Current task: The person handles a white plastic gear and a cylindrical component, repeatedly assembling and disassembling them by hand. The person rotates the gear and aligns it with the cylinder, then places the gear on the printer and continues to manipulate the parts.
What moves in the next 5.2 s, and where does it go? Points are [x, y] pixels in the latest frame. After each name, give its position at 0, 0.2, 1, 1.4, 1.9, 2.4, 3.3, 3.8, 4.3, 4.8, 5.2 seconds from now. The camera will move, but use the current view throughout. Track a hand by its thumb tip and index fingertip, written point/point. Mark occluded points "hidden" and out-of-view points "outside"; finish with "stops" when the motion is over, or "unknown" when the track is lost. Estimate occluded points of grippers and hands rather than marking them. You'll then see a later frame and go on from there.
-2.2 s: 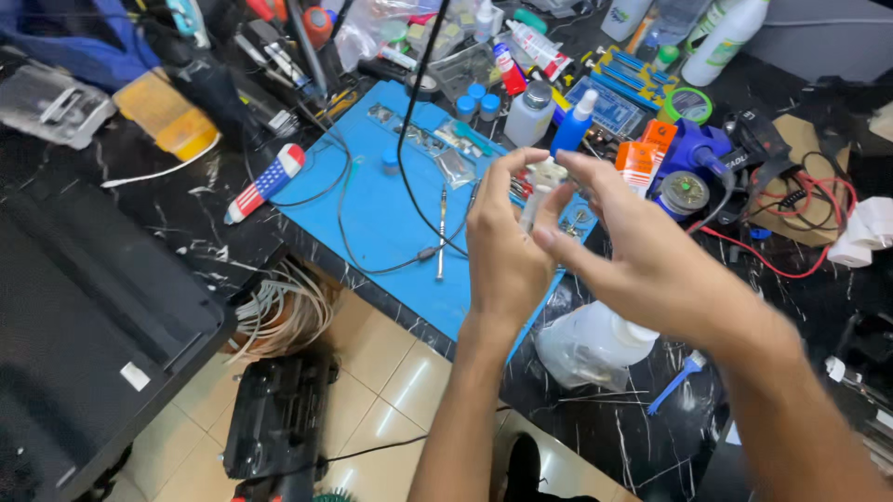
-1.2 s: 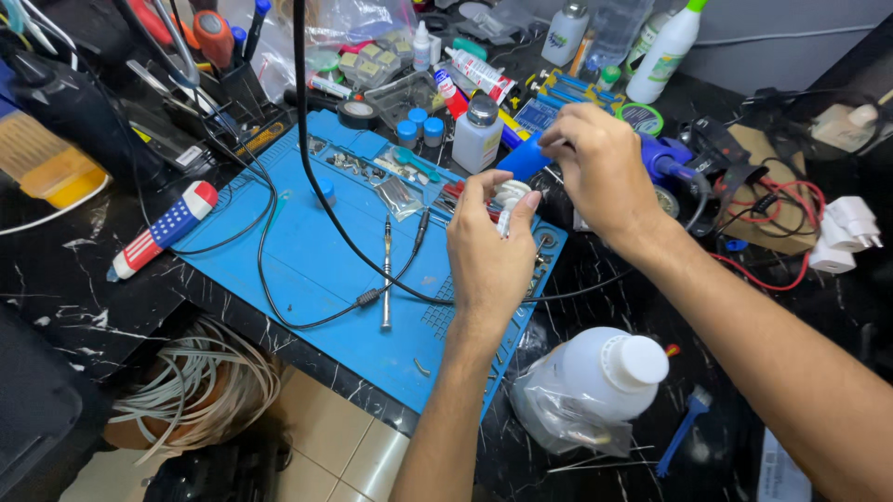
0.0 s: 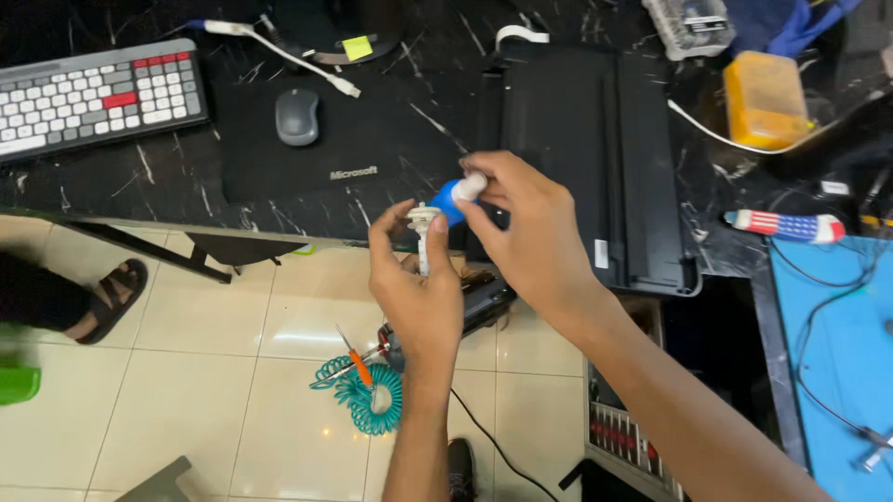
small blue spray bottle: [455, 198] [372, 182] [392, 179] hidden hidden hidden hidden hidden hidden hidden hidden
white plastic shaft with cylindrical hub: [423, 247] [366, 243] [458, 274] outside outside outside outside outside outside outside outside
white plastic gear: [423, 213] [362, 213] [462, 237] outside outside outside outside outside outside outside outside
left hand: [434, 219]/[411, 203] [371, 218]/[354, 205] [472, 252]/[452, 226] outside outside outside outside outside outside outside outside
right hand: [458, 200]/[462, 166] [379, 177]/[371, 131] [481, 192]/[498, 142] outside outside outside outside outside outside outside outside

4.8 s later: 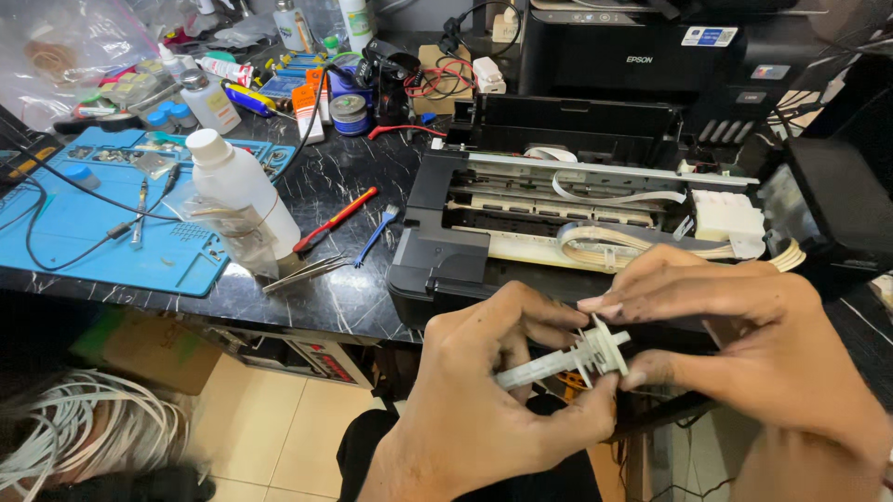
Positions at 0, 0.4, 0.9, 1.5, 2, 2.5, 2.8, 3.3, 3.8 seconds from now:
white plastic shaft with cylindrical hub: [547, 367] [568, 381] [558, 390] [540, 381] [517, 394] [520, 387] [528, 392] [530, 383] [541, 382]
white plastic gear: [607, 346] [632, 361] [627, 369] [629, 363] [645, 410] [622, 383] [610, 387] [611, 368] [603, 361]
left hand: [608, 382]/[582, 325] [628, 401]/[593, 353] [630, 420]/[607, 353] [599, 399]/[577, 341] [573, 424]/[565, 381] [572, 416]/[564, 379] [579, 423]/[576, 379] [586, 404]/[564, 339] [610, 402]/[587, 347]
right hand: [622, 367]/[610, 315] [632, 397]/[620, 325] [628, 406]/[620, 327] [636, 401]/[625, 320] [642, 457]/[660, 347] [607, 417]/[649, 358] [601, 420]/[635, 372] [613, 406]/[635, 346] [611, 394]/[612, 322]

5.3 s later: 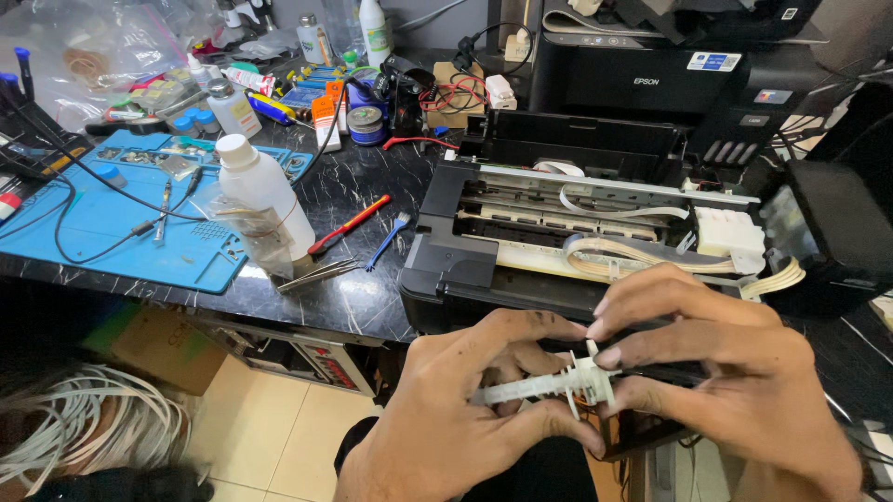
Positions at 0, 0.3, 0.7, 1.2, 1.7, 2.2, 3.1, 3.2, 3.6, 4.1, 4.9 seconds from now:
white plastic shaft with cylindrical hub: [534, 386] [539, 386] [538, 388] [526, 381] [524, 375] [513, 374] [516, 381] [512, 376] [504, 360] [495, 337] [504, 364]
white plastic gear: [599, 374] [602, 372] [606, 376] [597, 368] [590, 360] [581, 359] [584, 367] [579, 362] [565, 342] [544, 319] [562, 349]
left hand: [603, 428]/[577, 336] [595, 414]/[584, 336] [588, 411]/[585, 332] [582, 398]/[568, 332] [581, 402]/[559, 314] [580, 405]/[546, 336] [582, 410]/[545, 364] [573, 400]/[533, 368] [558, 377]/[519, 361] [543, 349]/[509, 339] [559, 381]/[522, 355]
right hand: [608, 388]/[603, 355] [588, 419]/[609, 342] [594, 414]/[610, 343] [598, 388]/[599, 349] [583, 391]/[597, 352] [592, 366]/[588, 336] [604, 390]/[615, 336] [602, 387]/[614, 343] [581, 359]/[576, 296] [567, 336]/[549, 304] [574, 377]/[574, 322]

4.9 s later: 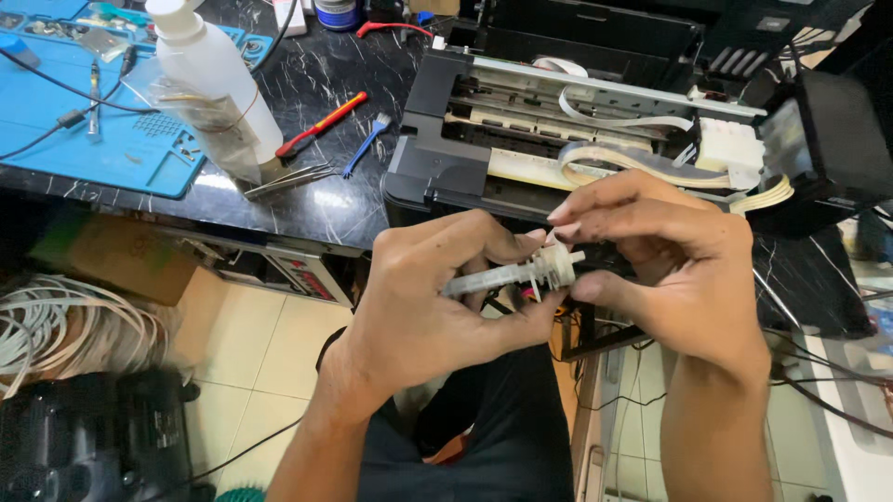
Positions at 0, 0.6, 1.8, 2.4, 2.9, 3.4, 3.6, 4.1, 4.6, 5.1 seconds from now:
white plastic shaft with cylindrical hub: [500, 276] [497, 279] [482, 326] [505, 323] [495, 336] [473, 344] [483, 346] [481, 355] [479, 341] [477, 325]
white plastic gear: [561, 262] [560, 265] [659, 338] [607, 299] [618, 311] [604, 361] [597, 336] [604, 348] [557, 324] [543, 314]
left hand: [556, 294]/[520, 267] [549, 291]/[519, 267] [524, 365]/[524, 305] [564, 343]/[546, 293] [556, 352]/[531, 304] [521, 374]/[511, 318] [545, 365]/[523, 313] [555, 377]/[519, 322] [546, 350]/[517, 309] [532, 369]/[492, 260]
right hand: [569, 291]/[574, 235] [585, 313]/[565, 240] [633, 382]/[704, 287] [623, 344]/[627, 302] [610, 355]/[662, 294] [607, 386]/[642, 341] [594, 368]/[623, 316] [595, 382]/[637, 323] [564, 368]/[596, 336] [540, 325]/[543, 285]

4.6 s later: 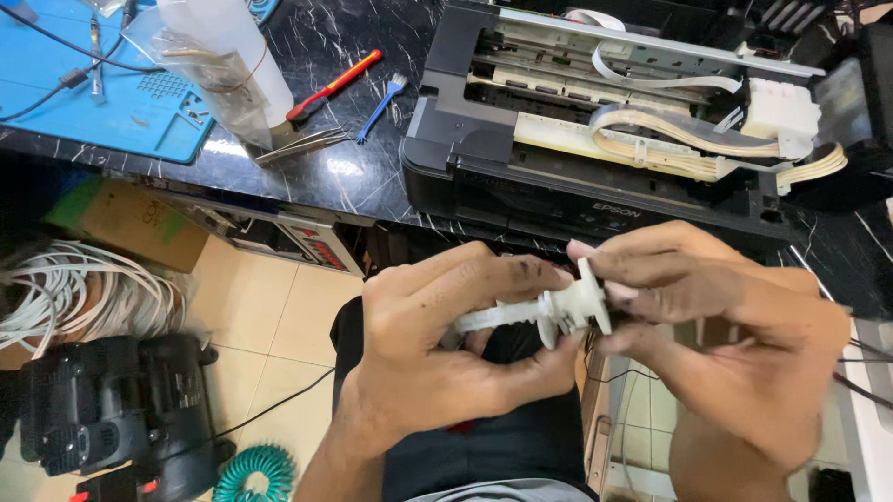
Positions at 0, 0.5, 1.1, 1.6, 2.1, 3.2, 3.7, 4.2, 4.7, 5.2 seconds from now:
white plastic shaft with cylindrical hub: [512, 314] [509, 297] [499, 290] [497, 308] [496, 303] [477, 320] [468, 316] [518, 299] [592, 332] [758, 176]
white plastic gear: [590, 297] [575, 286] [567, 270] [571, 287] [569, 279] [650, 322] [587, 330] [599, 289] [760, 316] outside
left hand: [584, 325]/[555, 281] [567, 344]/[526, 227] [568, 328]/[526, 220] [571, 346]/[527, 242] [559, 326]/[522, 244] [538, 349]/[515, 292] [498, 343]/[496, 290] [565, 313]/[547, 276] [642, 367]/[633, 317] [846, 240]/[844, 266]
right hand: [596, 343]/[634, 311] [571, 298]/[576, 256] [576, 293]/[611, 280] [577, 331]/[576, 262] [573, 324]/[575, 262] [636, 360]/[653, 273] [581, 380]/[608, 286] [585, 324]/[607, 260] [732, 343]/[783, 291] outside

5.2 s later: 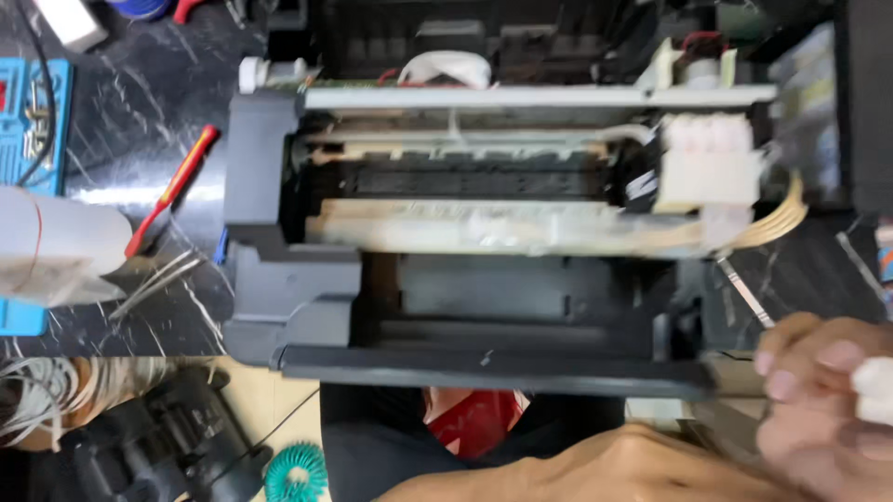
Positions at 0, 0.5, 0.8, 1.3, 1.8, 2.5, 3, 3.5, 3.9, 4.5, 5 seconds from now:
white plastic shaft with cylindrical hub: [595, 398] [828, 134] [752, 56] outside outside outside outside outside outside [388, 250] [417, 472]
white plastic gear: [875, 389] outside [818, 67] outside [746, 62] [773, 49] [776, 52] [768, 18] [740, 48] [568, 302] [625, 488]
left hand: [720, 440]/[731, 437] outside/[875, 76] [838, 31]/[786, 6] outside outside outside outside outside outside [403, 241]/[379, 224] [450, 470]/[417, 463]
right hand: [844, 419]/[834, 363] outside/[855, 82] [852, 65]/[799, 66] outside [645, 103]/[698, 87] [659, 103]/[711, 90] [670, 94]/[727, 79] [664, 41]/[724, 46] [639, 52]/[663, 69] [513, 267]/[553, 287] outside/[588, 421]

